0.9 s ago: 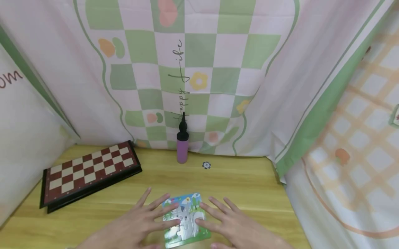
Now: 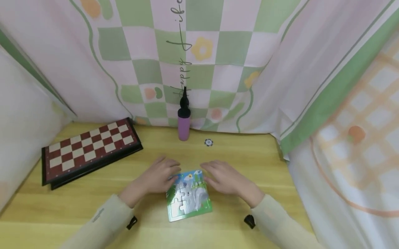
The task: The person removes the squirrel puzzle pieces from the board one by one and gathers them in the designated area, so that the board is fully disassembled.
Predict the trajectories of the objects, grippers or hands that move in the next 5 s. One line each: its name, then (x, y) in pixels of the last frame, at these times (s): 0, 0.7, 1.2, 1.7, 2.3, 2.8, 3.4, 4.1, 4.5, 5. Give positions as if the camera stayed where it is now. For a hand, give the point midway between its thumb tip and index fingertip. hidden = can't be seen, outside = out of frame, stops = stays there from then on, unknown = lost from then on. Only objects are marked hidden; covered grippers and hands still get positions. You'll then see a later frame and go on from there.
left hand: (187, 175) (195, 183) (195, 183) (195, 183) (197, 190) (195, 196) stops
right hand: (210, 171) (203, 179) (203, 179) (202, 178) (203, 177) (203, 178) (203, 177) (202, 177) (202, 174) (202, 173)

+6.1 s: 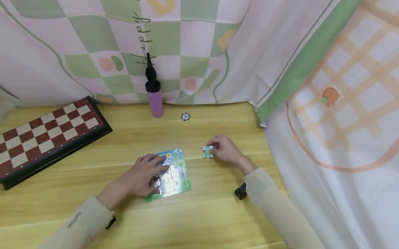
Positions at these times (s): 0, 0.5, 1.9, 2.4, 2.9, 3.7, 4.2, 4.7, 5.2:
left hand: (174, 179) (174, 178) (166, 181) (167, 181) (168, 182) (168, 183) (168, 182) (171, 186) (170, 186)
right hand: (217, 149) (209, 145) (174, 162) stops

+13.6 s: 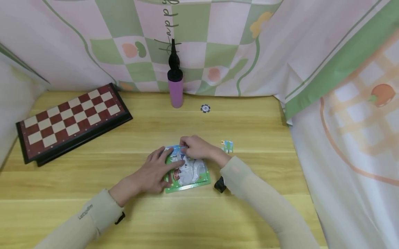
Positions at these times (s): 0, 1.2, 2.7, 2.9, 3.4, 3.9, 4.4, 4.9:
blue and gray puzzle piece: (181, 152) (180, 152) (224, 147) (224, 150) (244, 157) (244, 149) stops
right hand: (189, 151) (190, 151) (232, 144) (233, 148) (251, 152) (253, 145) (247, 139) (193, 158)

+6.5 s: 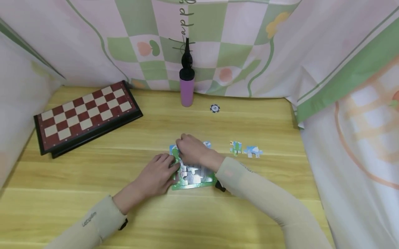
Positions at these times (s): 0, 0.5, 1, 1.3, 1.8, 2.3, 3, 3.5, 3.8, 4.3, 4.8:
left hand: (187, 173) (187, 172) (188, 173) (191, 175) (195, 191) (194, 191) (194, 186) stops

